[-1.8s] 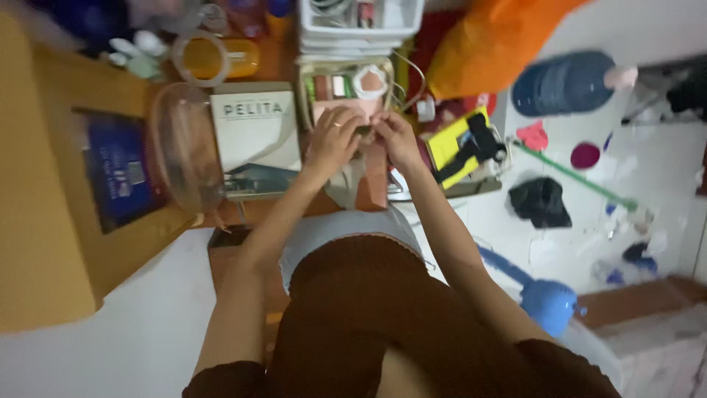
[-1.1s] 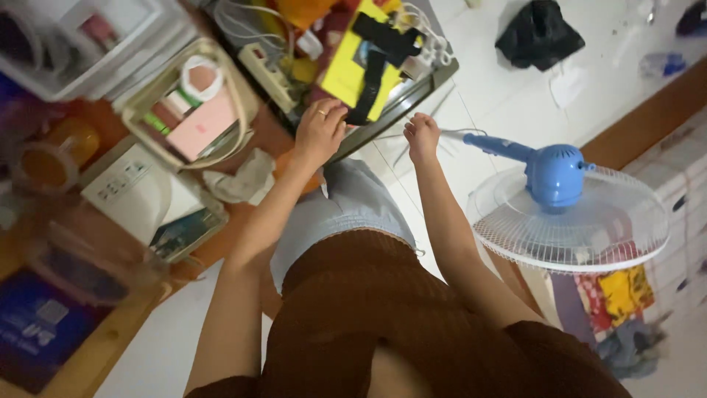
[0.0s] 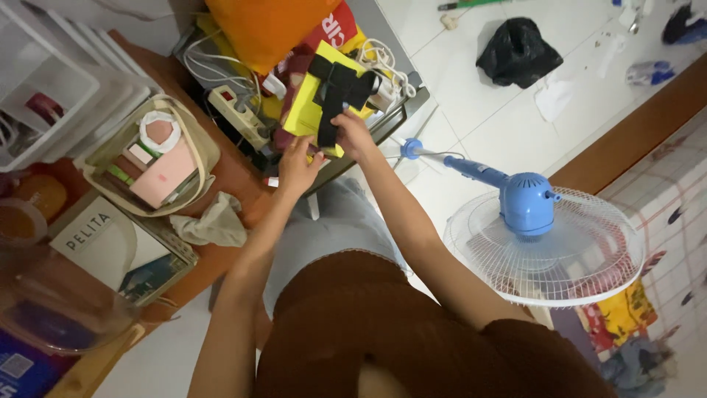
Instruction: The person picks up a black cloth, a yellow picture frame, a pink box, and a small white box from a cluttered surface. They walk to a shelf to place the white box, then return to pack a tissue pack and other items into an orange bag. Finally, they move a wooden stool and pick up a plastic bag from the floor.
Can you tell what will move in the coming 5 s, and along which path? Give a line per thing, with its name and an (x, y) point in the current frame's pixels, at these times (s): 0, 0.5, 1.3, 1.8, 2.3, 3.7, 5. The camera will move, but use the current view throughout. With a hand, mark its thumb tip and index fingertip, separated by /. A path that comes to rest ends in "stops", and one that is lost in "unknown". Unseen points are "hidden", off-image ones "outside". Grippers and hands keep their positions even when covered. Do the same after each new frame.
black fabric strap: (339, 93) (295, 137) (136, 231) (148, 255) (120, 260) (99, 284) (140, 261)
left hand: (320, 153)/(314, 136) (279, 138)/(282, 110) (149, 232)/(136, 218) (151, 244)/(162, 229) (14, 307)/(56, 239) (78, 294)/(36, 269) (138, 261)/(100, 234)
right hand: (331, 122)/(333, 110) (313, 134)/(299, 130) (137, 224)/(111, 213) (113, 214)/(56, 232) (167, 208)/(194, 206) (186, 266)/(187, 262) (133, 252)/(126, 207)

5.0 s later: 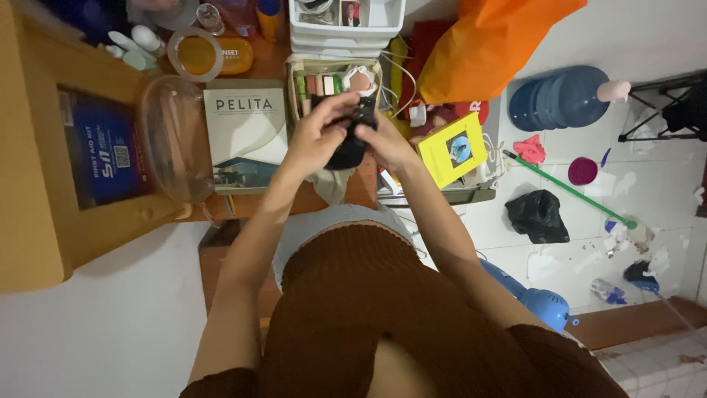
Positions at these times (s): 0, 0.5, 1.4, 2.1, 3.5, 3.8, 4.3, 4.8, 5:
black fabric strap: (345, 135) (358, 104) (327, 113) (352, 120) (334, 139) (333, 130) (356, 110) (341, 116) (341, 119)
left hand: (343, 134)/(353, 96) (340, 119)/(338, 113) (324, 133)/(297, 92) (316, 141)/(309, 145) (307, 141)/(300, 130) (302, 134)/(299, 117) (327, 127)/(332, 117) (322, 125)/(334, 106) (335, 115)/(335, 111)
right hand: (343, 126)/(345, 96) (387, 89)/(391, 97) (358, 109)/(364, 88) (392, 110)/(406, 94) (339, 158)/(323, 114) (337, 156)/(333, 123) (385, 87)/(385, 85) (408, 112)/(373, 63) (354, 127)/(352, 89)

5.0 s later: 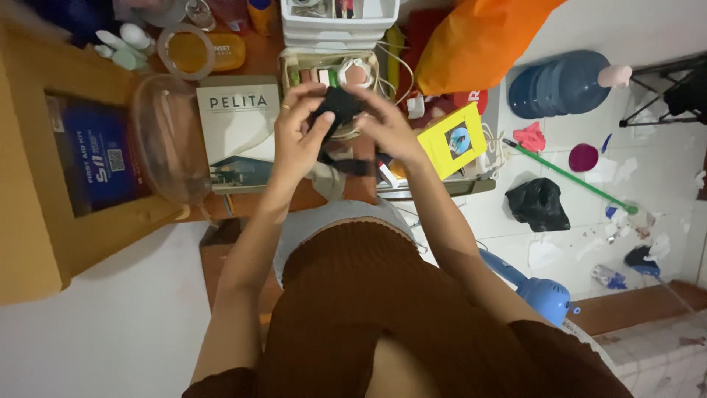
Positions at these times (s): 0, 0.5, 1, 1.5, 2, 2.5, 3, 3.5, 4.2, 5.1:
black fabric strap: (337, 116) (343, 112) (360, 125) (365, 117) (410, 158) (462, 193) (509, 151) (478, 106) (503, 110) (503, 110)
yellow book with a picture (picture frame): (453, 143) (453, 143) (453, 143) (453, 143) (453, 143) (453, 143) (460, 129) (442, 145) (466, 125) (261, 131)
left hand: (330, 112)/(331, 108) (330, 122)/(312, 103) (359, 147)/(350, 109) (349, 139)/(347, 113) (416, 162)/(421, 130) (468, 189)/(475, 175) (446, 148)/(445, 140) (431, 147)/(410, 126) (438, 131)/(427, 134) (251, 170)/(243, 133)
right hand: (350, 124)/(348, 85) (356, 119)/(340, 83) (355, 98)/(345, 88) (405, 68)/(396, 62) (449, 166)/(416, 155) (488, 188)/(485, 186) (526, 142)/(532, 140) (481, 110)/(485, 99) (503, 110)/(520, 97) (340, 180)/(343, 174)

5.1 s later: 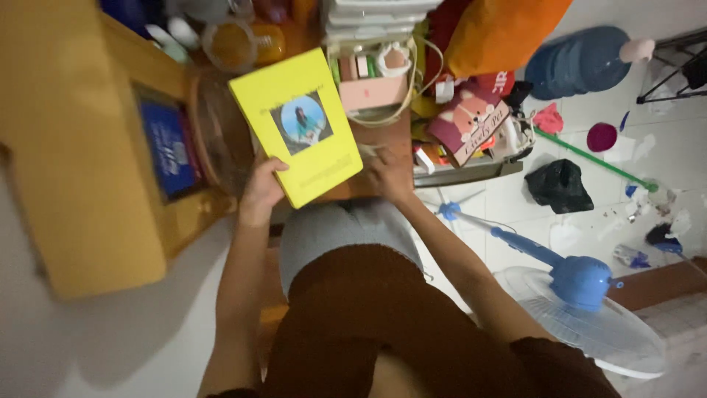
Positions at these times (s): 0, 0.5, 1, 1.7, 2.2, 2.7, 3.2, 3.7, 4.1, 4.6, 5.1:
yellow book with a picture (picture frame): (298, 126) (325, 155) (300, 108) (307, 99) (319, 136) (288, 128) (286, 130) (296, 122) (313, 118) stops
beige wiping cloth: (370, 158) (349, 70) (311, 156) (313, 138) (361, 51) (355, 158) (359, 163) (377, 164) stops
pink Lively Pet box: (468, 125) (468, 125) (468, 125) (468, 125) (468, 125) (468, 125) (468, 125) (468, 125) (458, 129) (479, 110) (512, 119)
left hand: (292, 163)/(282, 128) (306, 146)/(309, 143) (275, 123)/(287, 127) (283, 122)/(294, 120) (290, 125)/(288, 123) (260, 123)/(260, 135) (255, 126)/(240, 111) (306, 112)/(289, 103) (446, 147)/(454, 136) (466, 143)/(473, 133) (481, 108)/(497, 122)
right hand: (368, 171)/(371, 165) (336, 89)/(326, 57) (294, 172)/(299, 136) (309, 142)/(318, 117) (356, 60)/(348, 60) (346, 125)/(349, 125) (374, 159)/(374, 159) (405, 156)/(405, 151) (438, 162)/(447, 154) (472, 113)/(468, 115) (509, 147)/(499, 120)

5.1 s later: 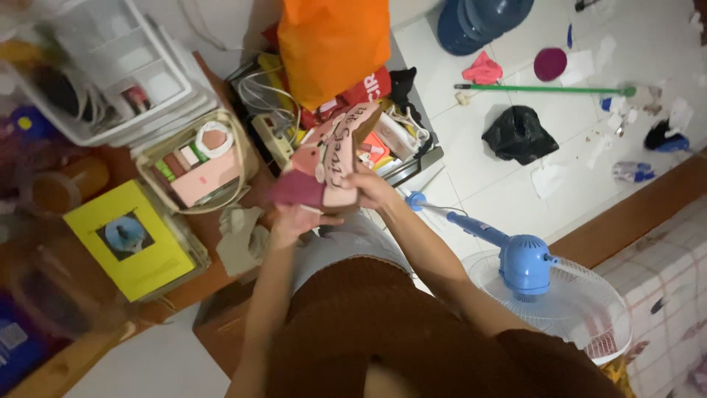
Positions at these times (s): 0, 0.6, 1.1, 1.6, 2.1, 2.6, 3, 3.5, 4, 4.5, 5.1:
pink Lively Pet box: (325, 160) (191, 258) (127, 246) (119, 246) (105, 240) stops
small pink cosmetic bottle: (373, 148) (373, 148) (373, 148) (373, 148) (373, 148) (373, 148) (368, 142) (368, 141) (230, 148) (177, 152) (153, 149)
left hand: (278, 168)/(325, 160) (152, 250)/(155, 238) (103, 239)/(66, 229) (148, 239)/(107, 220) (192, 239)/(181, 221) (300, 204)/(302, 190) (313, 191)/(314, 178) (206, 174)/(196, 161) (194, 196)/(195, 182) (194, 215)/(194, 202) (238, 197)/(234, 191)
right hand: (336, 187)/(323, 158) (252, 295)/(248, 284) (184, 264)/(183, 249) (150, 248)/(129, 225) (187, 238)/(178, 226) (346, 168)/(344, 161) (376, 162)/(368, 152) (372, 151)/(366, 149) (248, 153)/(232, 138) (190, 149)/(182, 143) (232, 169)/(228, 160)

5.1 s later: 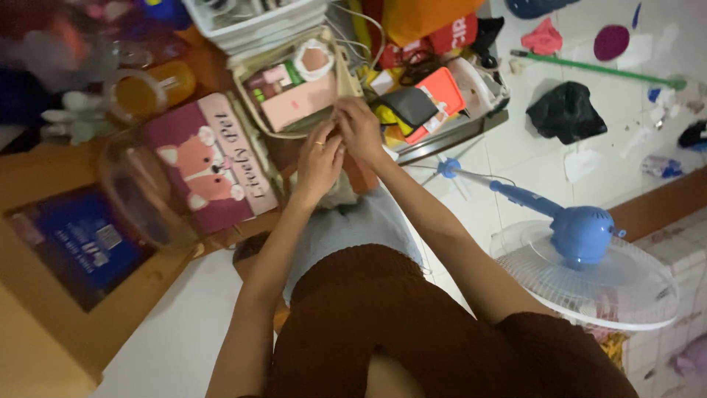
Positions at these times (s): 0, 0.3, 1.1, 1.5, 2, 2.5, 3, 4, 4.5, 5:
small white box with orange print: hidden hidden (406, 130) (422, 92) (361, 127) (349, 161) (417, 236) outside outside outside
left hand: (343, 145)/(341, 137) (366, 141)/(370, 129) (387, 137)/(389, 126) (396, 130)/(392, 120) (362, 131)/(356, 127) (339, 146)/(336, 161) (419, 236)/(405, 227) outside outside outside
right hand: (337, 112)/(335, 103) (390, 130)/(390, 126) (414, 130)/(406, 124) (434, 105)/(439, 97) (373, 135)/(374, 129) (358, 144)/(357, 146) (423, 237)/(422, 236) outside outside outside

